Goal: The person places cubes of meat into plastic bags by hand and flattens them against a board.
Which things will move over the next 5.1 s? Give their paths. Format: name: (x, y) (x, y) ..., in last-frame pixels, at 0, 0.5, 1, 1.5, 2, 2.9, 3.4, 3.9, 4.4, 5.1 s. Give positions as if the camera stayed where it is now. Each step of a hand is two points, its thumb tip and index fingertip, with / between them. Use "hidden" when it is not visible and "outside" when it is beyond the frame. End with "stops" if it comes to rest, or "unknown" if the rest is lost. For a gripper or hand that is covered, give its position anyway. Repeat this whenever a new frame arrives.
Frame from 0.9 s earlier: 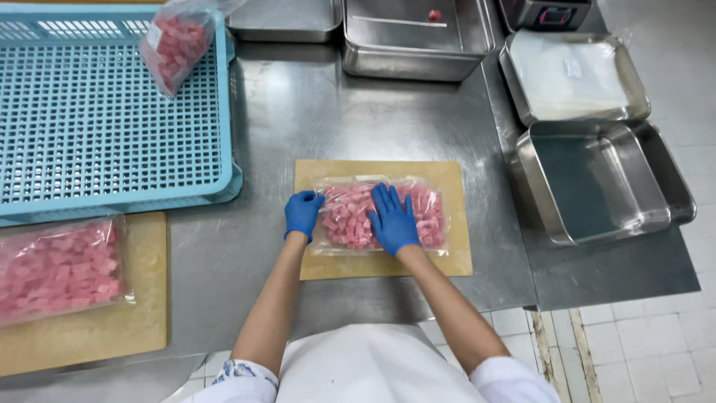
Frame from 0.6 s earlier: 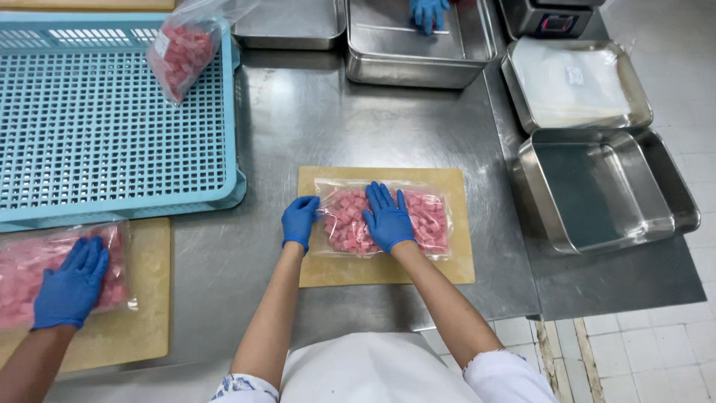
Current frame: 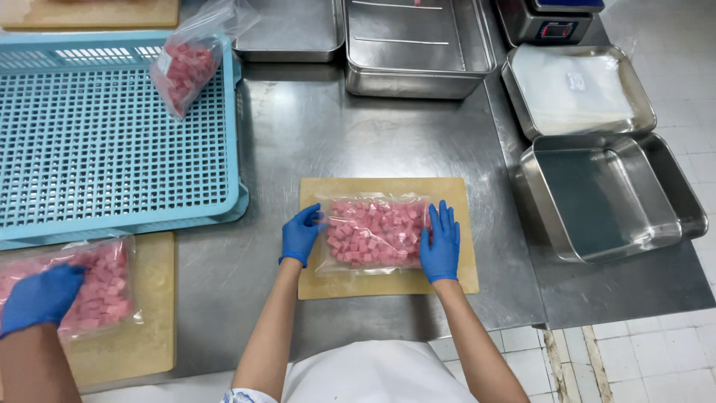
left hand: (327, 224)/(320, 206) (332, 228)/(328, 218) (311, 228)/(317, 217) (327, 219)/(326, 223) (326, 213)/(320, 212) (329, 230)/(320, 214) (331, 238)/(320, 214) (331, 240)/(322, 217) (333, 234)/(321, 214) (333, 235)/(330, 226)
right hand: (422, 231)/(426, 206) (415, 241)/(422, 218) (380, 246)/(385, 220) (385, 241)/(388, 216) (368, 235)/(363, 213) (355, 259)/(349, 234) (358, 255)/(347, 242) (337, 237)/(334, 231) (391, 252)/(387, 245) (376, 251)/(372, 247)

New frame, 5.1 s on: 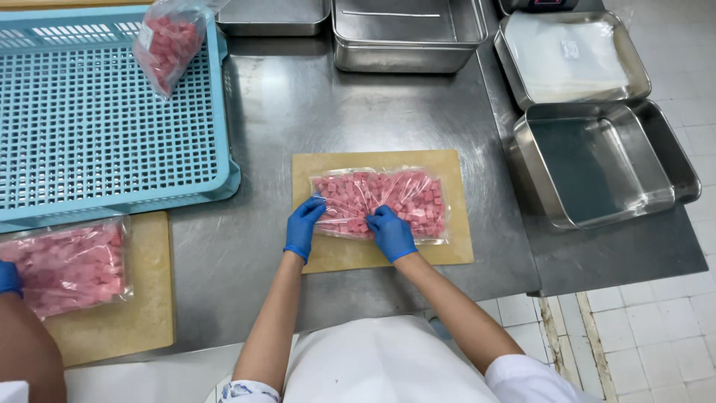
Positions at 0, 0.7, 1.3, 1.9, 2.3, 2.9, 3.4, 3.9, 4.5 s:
right hand: (370, 223)/(366, 218) (355, 216)/(352, 213) (361, 227)/(358, 224) (353, 220)/(349, 212) (354, 228)/(347, 225) (342, 216)/(336, 211) (400, 197)/(401, 187) (402, 204)/(399, 195) (380, 204)/(377, 199)

